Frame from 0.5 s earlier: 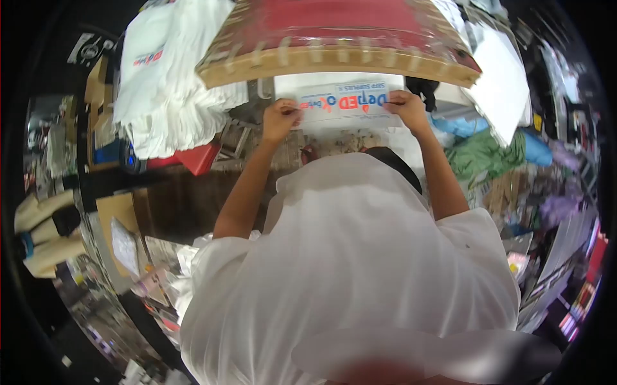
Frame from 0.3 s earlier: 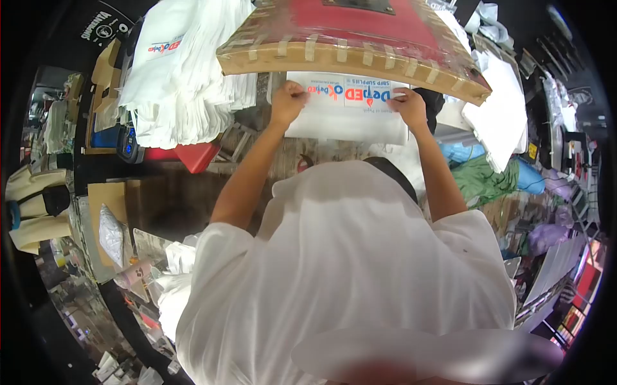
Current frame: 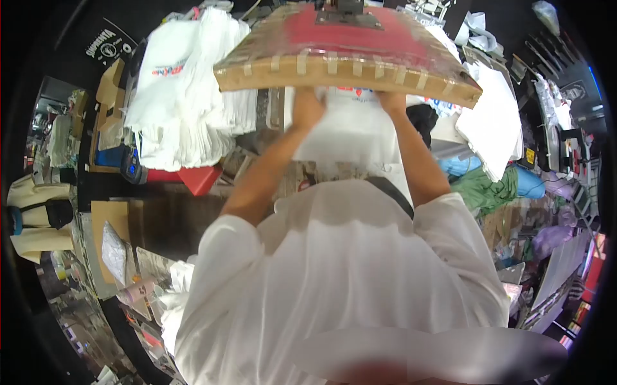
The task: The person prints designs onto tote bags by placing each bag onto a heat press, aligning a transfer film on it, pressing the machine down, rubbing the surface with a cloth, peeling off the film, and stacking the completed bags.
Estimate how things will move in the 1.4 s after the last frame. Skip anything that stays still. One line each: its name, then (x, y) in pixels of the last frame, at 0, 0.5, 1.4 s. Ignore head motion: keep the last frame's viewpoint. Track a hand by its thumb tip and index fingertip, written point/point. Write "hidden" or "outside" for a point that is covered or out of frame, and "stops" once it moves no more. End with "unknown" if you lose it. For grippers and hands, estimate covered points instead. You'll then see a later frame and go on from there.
left hand: (326, 97)/(319, 83) (356, 128)/(343, 100) (355, 127)/(345, 102)
right hand: (375, 88)/(379, 79) (376, 93)/(381, 87) (359, 122)/(375, 104)

